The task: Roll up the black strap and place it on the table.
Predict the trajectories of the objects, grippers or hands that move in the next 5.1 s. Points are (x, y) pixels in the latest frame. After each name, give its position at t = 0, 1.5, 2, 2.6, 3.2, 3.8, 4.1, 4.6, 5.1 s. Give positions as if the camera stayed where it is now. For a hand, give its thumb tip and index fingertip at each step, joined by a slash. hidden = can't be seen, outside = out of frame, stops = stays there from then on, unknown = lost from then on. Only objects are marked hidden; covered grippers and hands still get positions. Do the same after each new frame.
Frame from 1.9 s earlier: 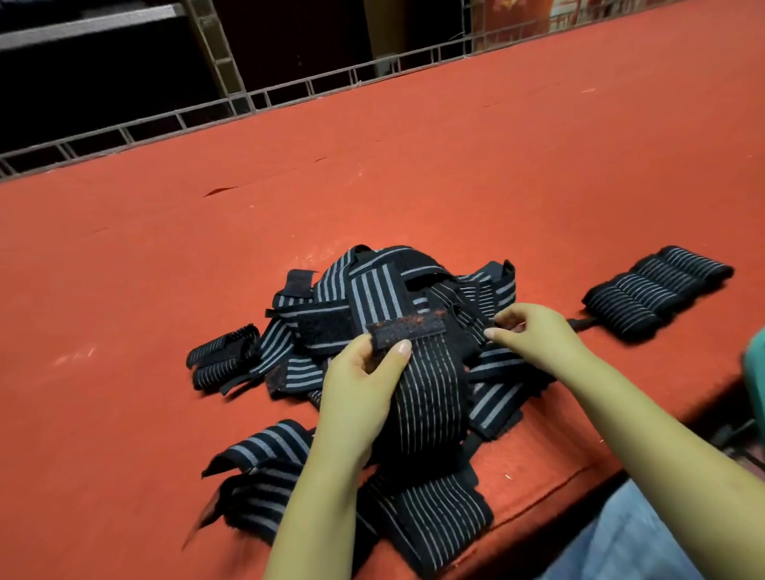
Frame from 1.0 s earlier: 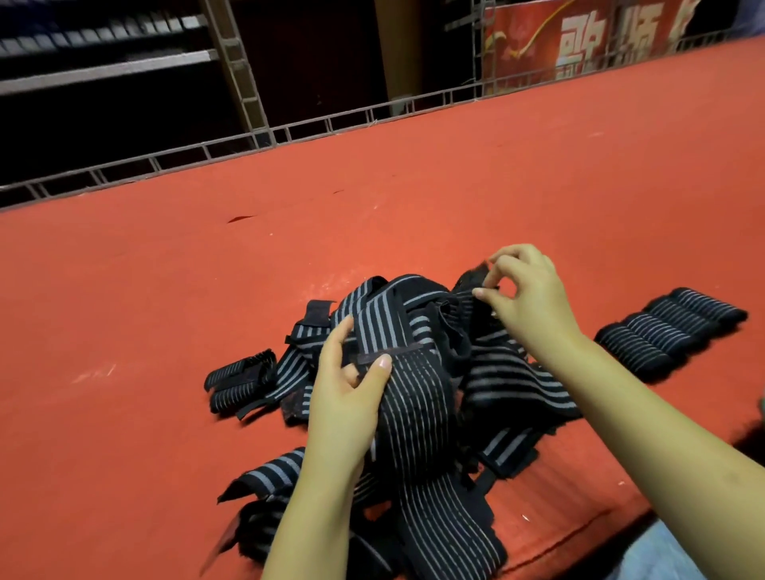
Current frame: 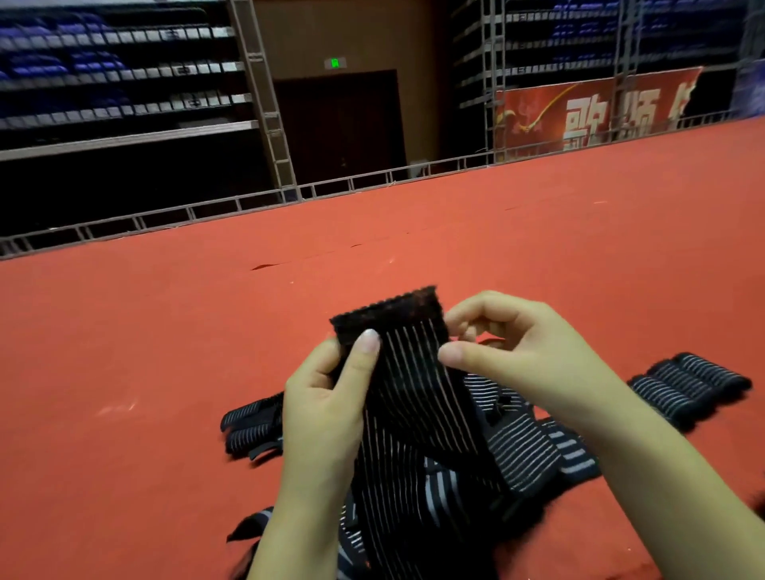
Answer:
black strap with thin white stripes: (392, 490) (395, 493) (410, 486) (429, 476) (427, 476) (409, 372) (415, 350) (412, 359) (419, 481)
black strap with thin white stripes: (430, 401) (449, 431) (447, 437) (445, 444) (439, 450) (415, 360) (418, 344) (409, 347) (420, 467)
left hand: (375, 340)/(392, 336) (384, 382)/(357, 345) unknown
right hand: (426, 361)/(437, 336) (478, 390)/(478, 374) unknown

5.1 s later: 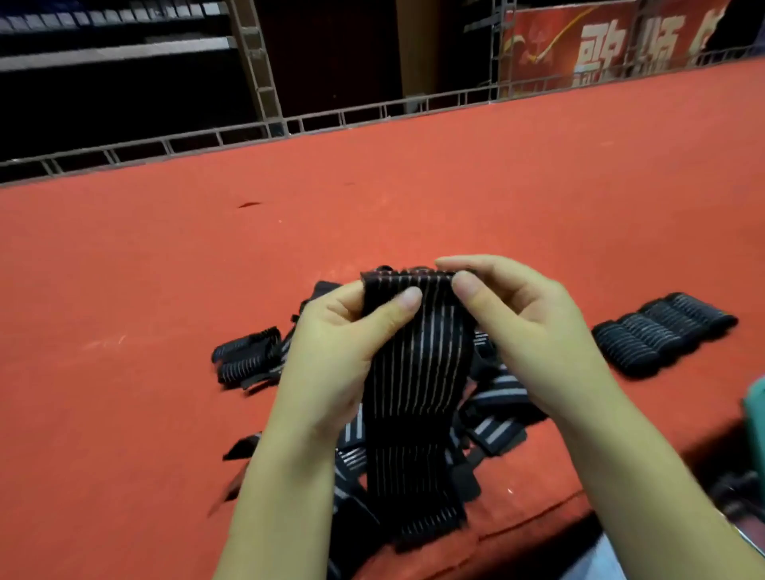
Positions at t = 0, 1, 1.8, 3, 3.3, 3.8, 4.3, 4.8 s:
black strap with thin white stripes: (415, 401) (413, 406) (425, 404) (421, 407) (429, 394) (423, 404) (433, 400) (441, 381)
black strap with thin white stripes: (415, 389) (413, 396) (425, 393) (424, 400) (431, 389) (424, 399) (433, 394) (441, 375)
left hand: (418, 304)/(432, 293) (388, 311)/(412, 316) (401, 305)/(406, 294) (411, 340)/(416, 293) (428, 342)/(405, 287) (402, 319)/(410, 298) (408, 333)/(406, 274) (417, 343)/(405, 294)
right hand: (449, 280)/(436, 266) (429, 320)/(420, 309) (429, 332)/(431, 317) (429, 352)/(411, 337) (433, 331)/(426, 320) (412, 353)/(401, 321) (431, 323)/(409, 312) (452, 327)/(438, 299)

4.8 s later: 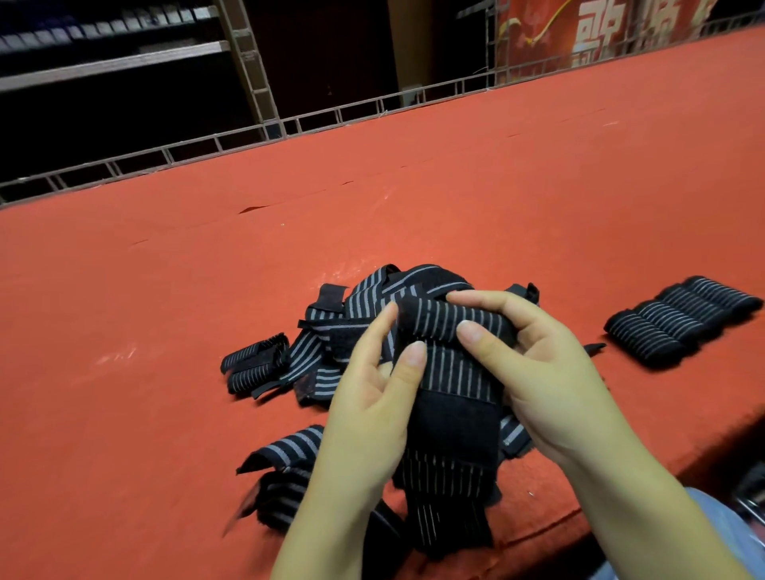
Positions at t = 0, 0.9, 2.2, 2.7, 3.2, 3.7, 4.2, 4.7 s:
black strap with thin white stripes: (454, 389) (438, 416) (450, 407) (449, 411) (448, 416) (466, 387) (462, 394) (460, 402)
black strap with thin white stripes: (454, 383) (438, 410) (450, 401) (449, 406) (448, 411) (466, 384) (462, 390) (461, 398)
left hand: (427, 350)/(412, 298) (413, 322)/(419, 335) (411, 333)/(430, 307) unknown
right hand: (463, 333)/(447, 303) (438, 353)/(420, 335) (446, 363)/(432, 329) unknown

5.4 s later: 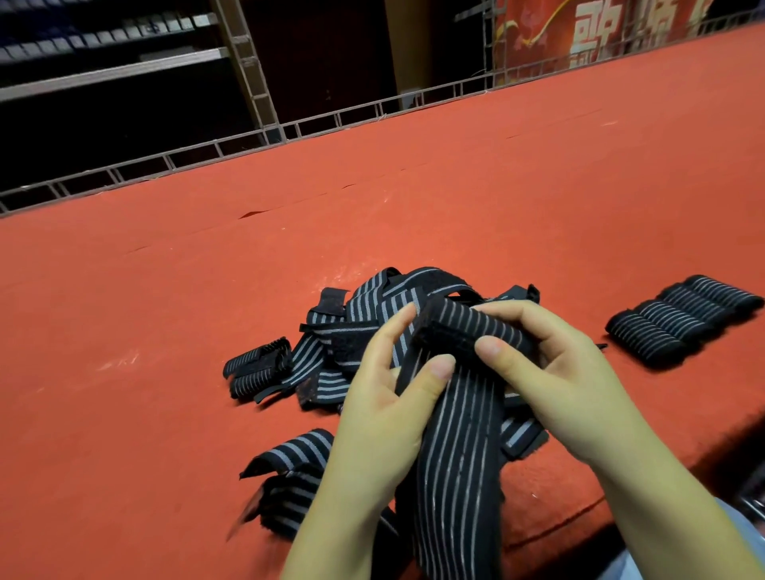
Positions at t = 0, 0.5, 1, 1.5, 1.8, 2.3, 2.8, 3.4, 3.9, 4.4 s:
black strap with thin white stripes: (464, 389) (444, 402) (442, 386) (462, 360) (451, 356) (449, 380) (457, 359) (442, 371) (456, 371) (588, 378)
black strap with thin white stripes: (464, 385) (444, 402) (442, 386) (462, 360) (451, 356) (449, 380) (457, 359) (442, 371) (456, 371) (588, 378)
left hand: (465, 363)/(432, 306) (412, 329)/(427, 312) (419, 352)/(430, 313) (452, 348)/(421, 299) (452, 351)/(422, 303) (430, 355)/(426, 314) (429, 367)/(420, 311) (418, 336)/(424, 335) (429, 371)/(439, 321) (521, 378)/(537, 347)
right hand: (480, 344)/(468, 318) (436, 375)/(425, 338) (463, 330)/(430, 332) (473, 332)/(470, 305) (465, 353)/(460, 315) (484, 344)/(440, 316) (483, 347)/(457, 321) (449, 391)/(436, 342) (467, 375)/(450, 343) (600, 387)/(595, 355)

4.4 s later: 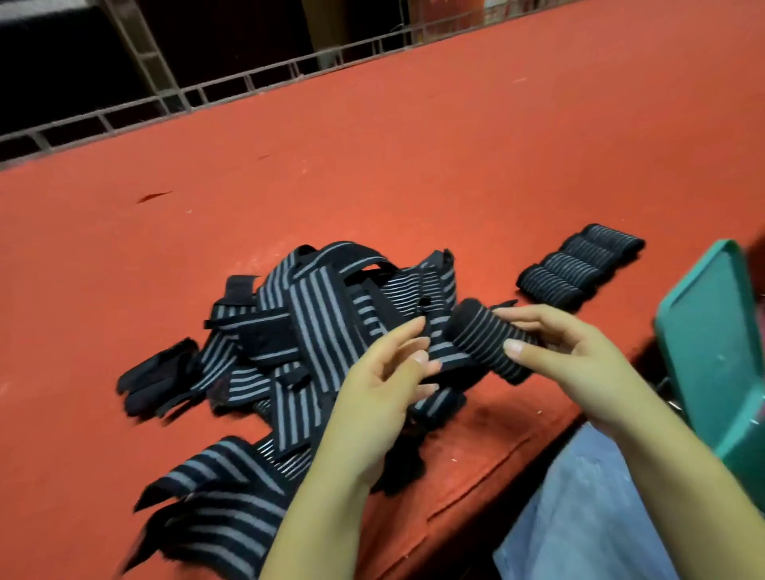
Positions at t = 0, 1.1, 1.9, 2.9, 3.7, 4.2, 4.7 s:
black strap with thin white stripes: (490, 341) (601, 323) stops
black strap with thin white stripes: (490, 341) (601, 323) stops
black strap with wide grey stripes: (325, 325) (325, 325) (319, 320) (338, 415) (381, 435) (365, 442) (345, 448)
left hand: (424, 353)/(436, 319) (416, 348)/(427, 329) (317, 344)/(303, 320) (277, 308)/(257, 281) (279, 342)/(296, 338) (313, 363)/(310, 331) (284, 386)/(282, 358)
right hand: (502, 348)/(494, 318) (513, 327)/(510, 312) (373, 343)/(368, 316) (322, 393)/(324, 280) (358, 376)/(344, 295) (380, 325)/(361, 301) (362, 299)/(355, 290)

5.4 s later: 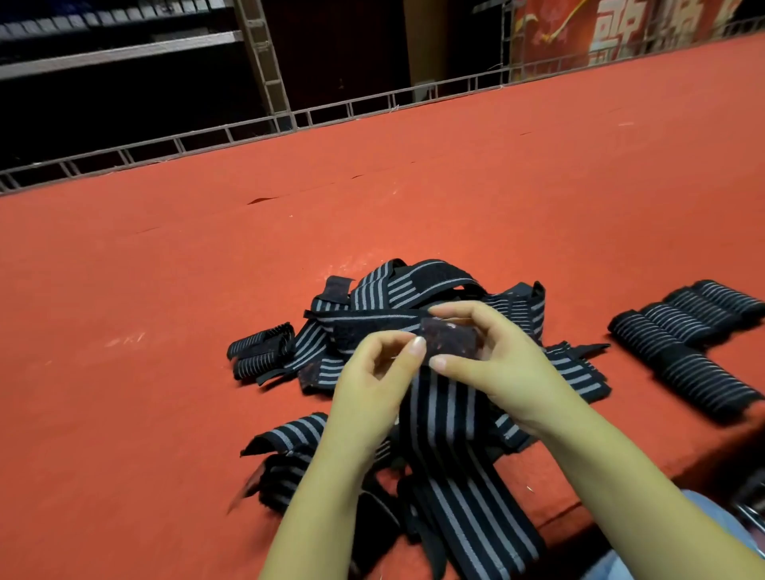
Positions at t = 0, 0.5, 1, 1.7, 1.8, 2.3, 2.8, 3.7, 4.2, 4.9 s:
black strap with wide grey stripes: (452, 448) (425, 455) (416, 449) (472, 503) (476, 515) (498, 531) (454, 476) (389, 405) (401, 455) (406, 494)
black strap with wide grey stripes: (365, 328) (399, 332) (411, 318) (457, 409) (452, 419) (445, 403) (472, 342) (497, 382) (482, 368) (482, 435)
left hand: (424, 341)/(425, 343) (382, 371)/(377, 355) (345, 366)/(347, 339) (409, 346)/(434, 357) (417, 382)/(427, 362) (419, 387)/(425, 349) (335, 323)/(362, 322) (313, 332)/(327, 334) (357, 351)/(388, 339) (438, 354)/(447, 351)
right hand: (427, 362)/(428, 312) (451, 325)/(452, 297) (448, 309)/(446, 284) (443, 410)/(410, 359) (447, 404)/(425, 364) (461, 291)/(460, 281) (474, 340)/(470, 314) (495, 368)/(489, 349) (482, 350)/(481, 326) (457, 311)/(454, 304)

